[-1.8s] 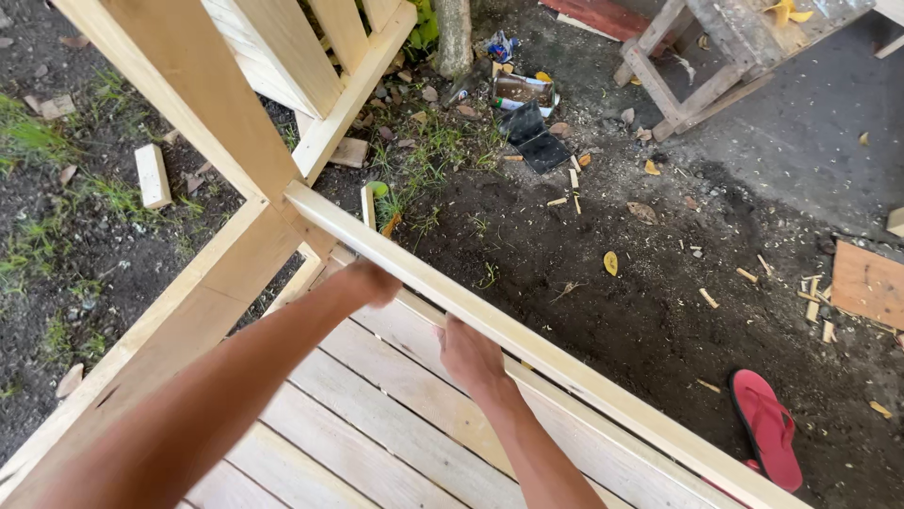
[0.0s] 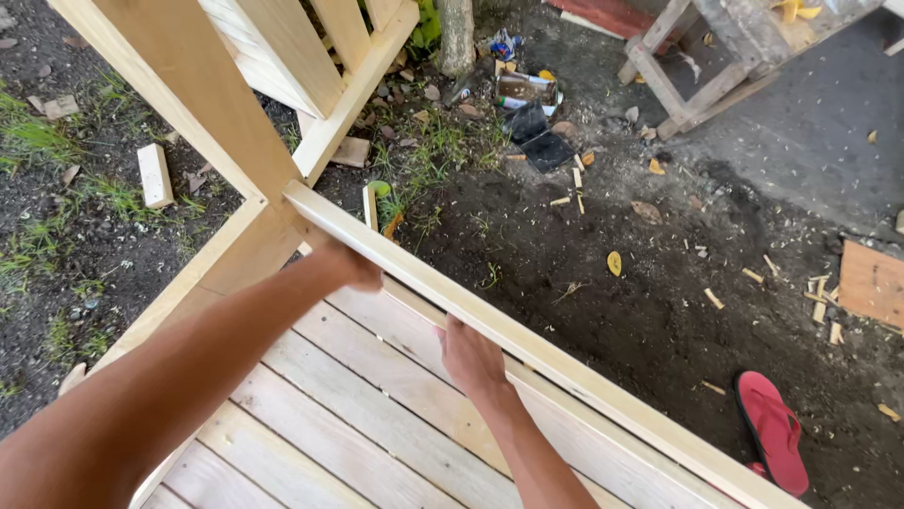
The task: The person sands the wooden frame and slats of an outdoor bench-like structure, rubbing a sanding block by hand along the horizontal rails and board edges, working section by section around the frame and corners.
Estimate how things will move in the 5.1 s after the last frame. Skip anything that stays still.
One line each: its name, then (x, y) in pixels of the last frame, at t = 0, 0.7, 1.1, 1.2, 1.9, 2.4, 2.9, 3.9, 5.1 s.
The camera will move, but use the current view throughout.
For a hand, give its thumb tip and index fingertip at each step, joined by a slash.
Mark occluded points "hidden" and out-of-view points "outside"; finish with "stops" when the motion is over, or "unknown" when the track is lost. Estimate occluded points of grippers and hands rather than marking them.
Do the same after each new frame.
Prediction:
left hand: (376, 242)/(381, 248) (378, 250)/(380, 237) (369, 254)/(377, 239) (362, 264)/(371, 253) (391, 261)/(392, 249) (399, 254)/(398, 235) (392, 253)/(394, 239) (380, 272)/(377, 267) (398, 290)/(396, 281)
right hand: (436, 329)/(458, 323) (439, 330)/(460, 318) (438, 330)/(461, 311) (438, 331)/(459, 316) (446, 330)/(455, 284) (387, 317)/(406, 270) (395, 328)/(412, 276) (401, 338)/(419, 281) (399, 348)/(422, 291)

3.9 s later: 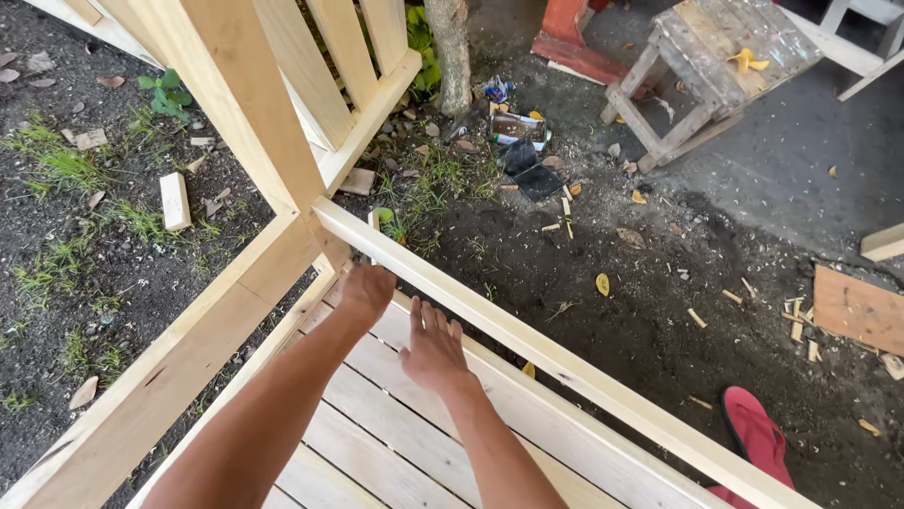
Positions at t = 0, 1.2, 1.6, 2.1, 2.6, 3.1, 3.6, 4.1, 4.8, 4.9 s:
dark folded sandpaper: hidden hidden hidden hidden hidden hidden hidden (396, 304) (367, 284) (363, 281)
left hand: (383, 291)/(380, 287) (400, 309)/(397, 301) (391, 284)/(402, 266) (412, 291)/(409, 280) (405, 318)/(407, 300) (401, 315)/(403, 294) (383, 309)/(390, 279) (380, 313)/(396, 283) (385, 313)/(397, 281) (381, 309)/(386, 275)
right hand: (403, 351)/(421, 298) (401, 361)/(423, 307) (403, 362)/(425, 303) (401, 366)/(425, 306) (416, 352)/(436, 309) (423, 361)/(438, 320) (445, 343)/(447, 324) (455, 351)/(458, 338) (626, 440)/(619, 389) (676, 424)/(673, 390)

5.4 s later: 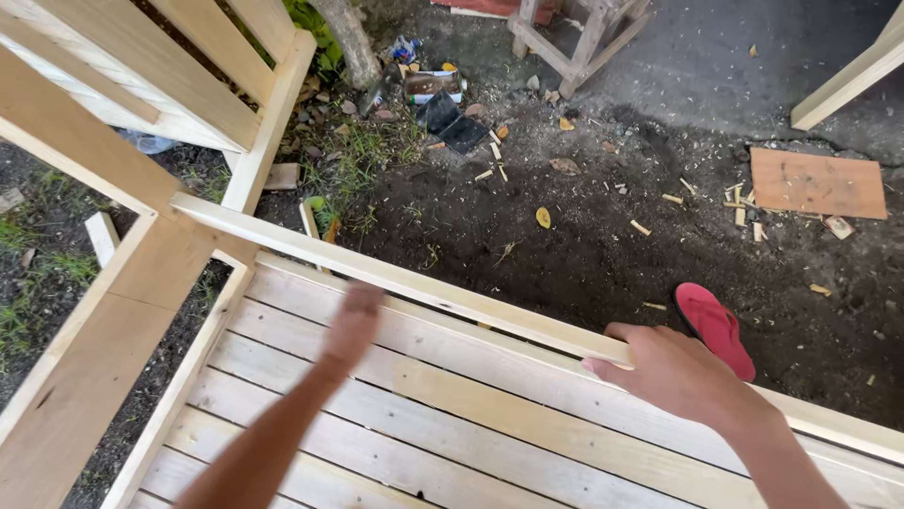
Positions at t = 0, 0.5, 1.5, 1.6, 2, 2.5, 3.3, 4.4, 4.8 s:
dark folded sandpaper: (360, 316) (438, 380) (452, 385) (460, 394) (469, 376) (477, 379) (477, 357) (456, 348) (461, 315)
left hand: (372, 314)/(379, 288) (433, 330)/(436, 360) (462, 320)/(445, 351) (469, 326)/(442, 361) (472, 353)/(457, 357) (489, 400)/(484, 373) (462, 384)/(461, 342) (466, 345)/(455, 360) (464, 324)/(449, 342)
right hand: (588, 364)/(617, 331) (589, 364)/(619, 335) (586, 355)/(595, 307) (547, 388)/(546, 346) (479, 366)/(476, 369) (504, 361)/(483, 373) (484, 354)/(478, 349) (500, 324)/(502, 305) (496, 307)/(528, 300)

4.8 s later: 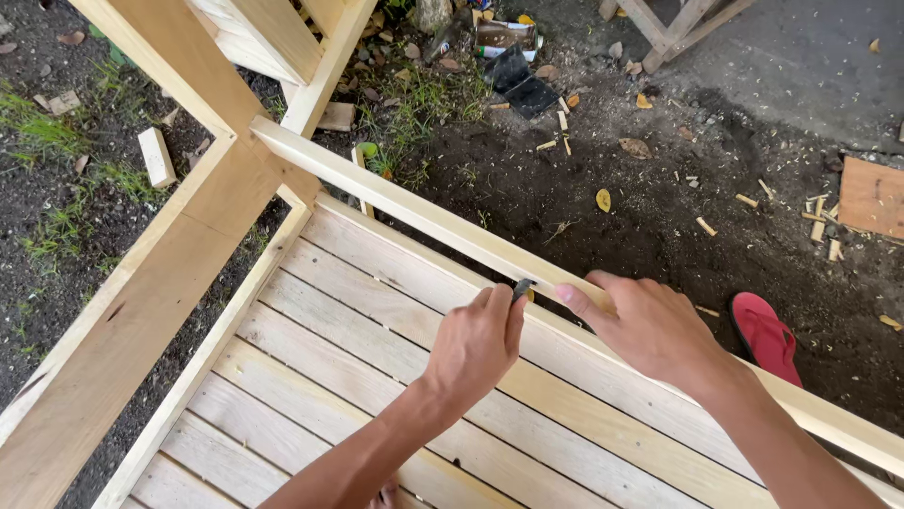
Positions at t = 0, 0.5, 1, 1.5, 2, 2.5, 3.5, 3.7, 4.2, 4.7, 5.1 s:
dark folded sandpaper: (521, 290) (527, 287) (518, 298) (524, 296) (528, 292) (527, 292) (519, 284) (527, 280) (524, 287) (526, 291) (504, 338)
left hand: (523, 300)/(504, 316) (528, 299)/(508, 317) (521, 286)/(532, 318) (527, 282)/(531, 309) (534, 281)/(527, 311) (526, 285)/(524, 314) (528, 284)/(519, 309) (528, 292)/(521, 308) (523, 278)/(526, 301) (525, 278)/(529, 303) (526, 326)/(521, 324)

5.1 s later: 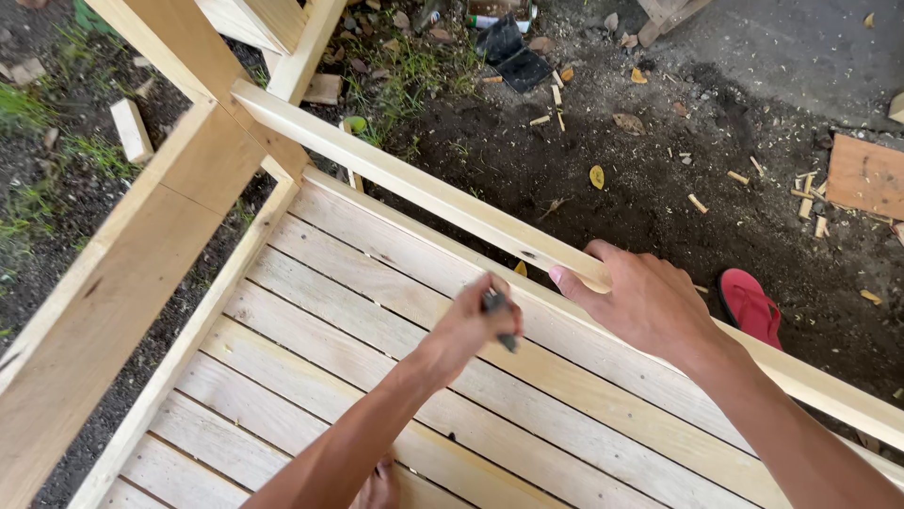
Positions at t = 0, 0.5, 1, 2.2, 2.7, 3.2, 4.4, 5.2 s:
dark folded sandpaper: (499, 314) (484, 273) (497, 294) (523, 310) (511, 312) (528, 344) (538, 339) (508, 338)
left hand: (521, 302)/(515, 300) (529, 255)/(526, 275) (530, 274)/(524, 257) (519, 316)/(524, 247) (530, 315)/(516, 300) (532, 335)/(520, 326) (503, 349)/(526, 314) (491, 322)/(493, 326)
right hand: (555, 276)/(590, 264) (555, 278)/(589, 265) (557, 278)/(587, 266) (533, 338)/(520, 344) (543, 318)/(518, 309) (545, 330)/(538, 335) (545, 331)/(533, 328) (515, 356)/(516, 336)

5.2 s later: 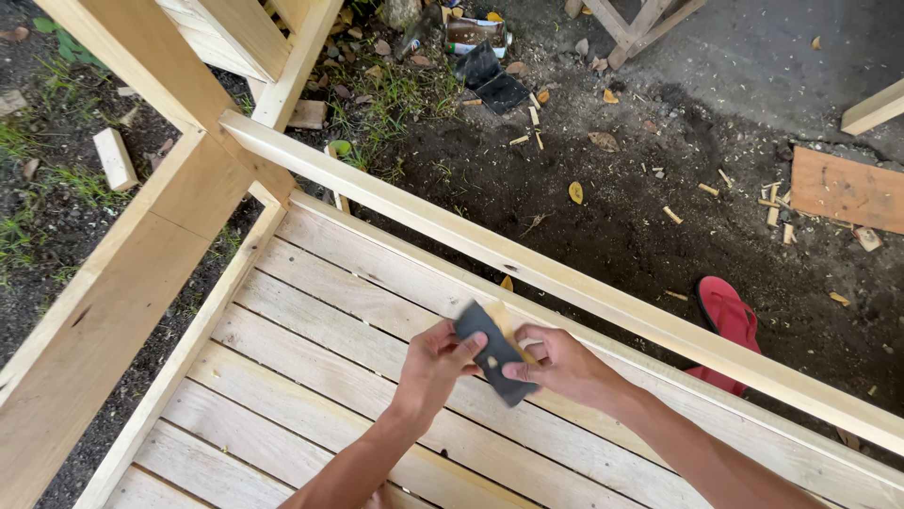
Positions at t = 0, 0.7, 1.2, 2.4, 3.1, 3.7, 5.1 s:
dark folded sandpaper: (497, 352) (493, 346) (500, 339) (506, 354) (509, 343) (499, 347) (505, 276)
left hand: (480, 337)/(482, 341) (479, 325)/(480, 333) (483, 329)/(490, 331) (488, 339)/(488, 328) (493, 333)/(494, 329) (504, 353)/(511, 356) (510, 280)/(506, 285)
right hand: (504, 370)/(505, 350) (498, 344)/(500, 351) (503, 337)/(502, 352) (508, 338)/(495, 338) (509, 327)/(499, 322) (521, 357)/(505, 348) (510, 310)/(493, 311)

